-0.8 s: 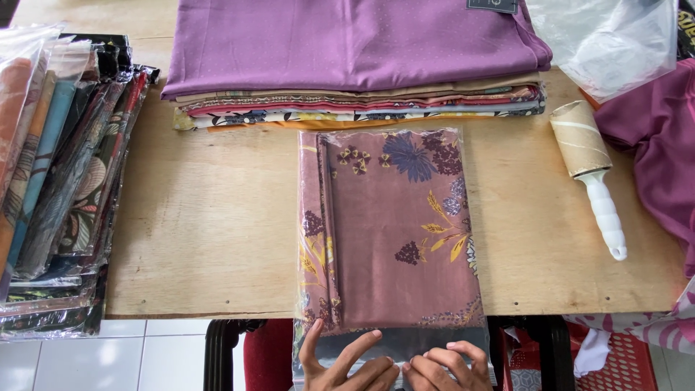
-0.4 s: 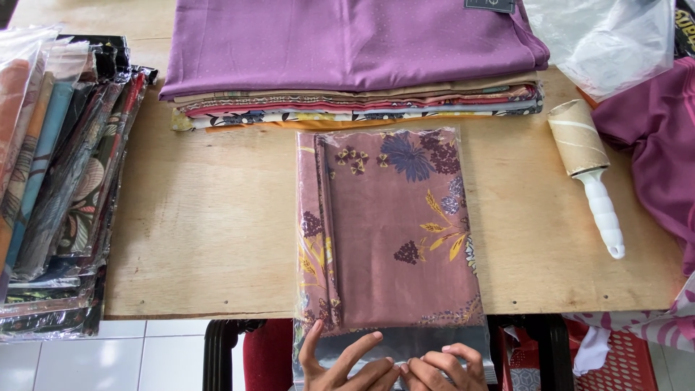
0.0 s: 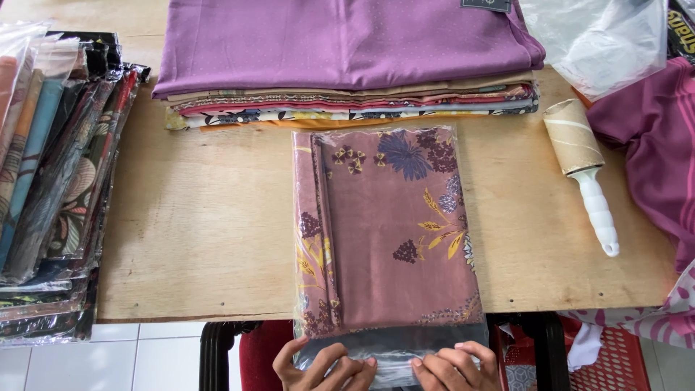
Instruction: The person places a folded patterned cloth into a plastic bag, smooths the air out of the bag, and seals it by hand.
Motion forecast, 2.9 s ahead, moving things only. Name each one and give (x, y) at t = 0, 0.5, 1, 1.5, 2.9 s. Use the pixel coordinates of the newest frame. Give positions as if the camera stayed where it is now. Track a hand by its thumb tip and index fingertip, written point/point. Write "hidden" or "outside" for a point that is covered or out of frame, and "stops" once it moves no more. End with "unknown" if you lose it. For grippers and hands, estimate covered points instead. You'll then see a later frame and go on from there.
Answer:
mauve floral cloth in clear plastic bag: (389, 252) (387, 254) (389, 256) (424, 263) outside
left hand: (365, 353)/(365, 372) (328, 352)/(334, 365) (326, 352)/(331, 362) (368, 288)/(365, 277) outside
right hand: (416, 363)/(416, 361) (467, 354)/(460, 354) (473, 355)/(468, 353) (570, 333)/(593, 317) outside

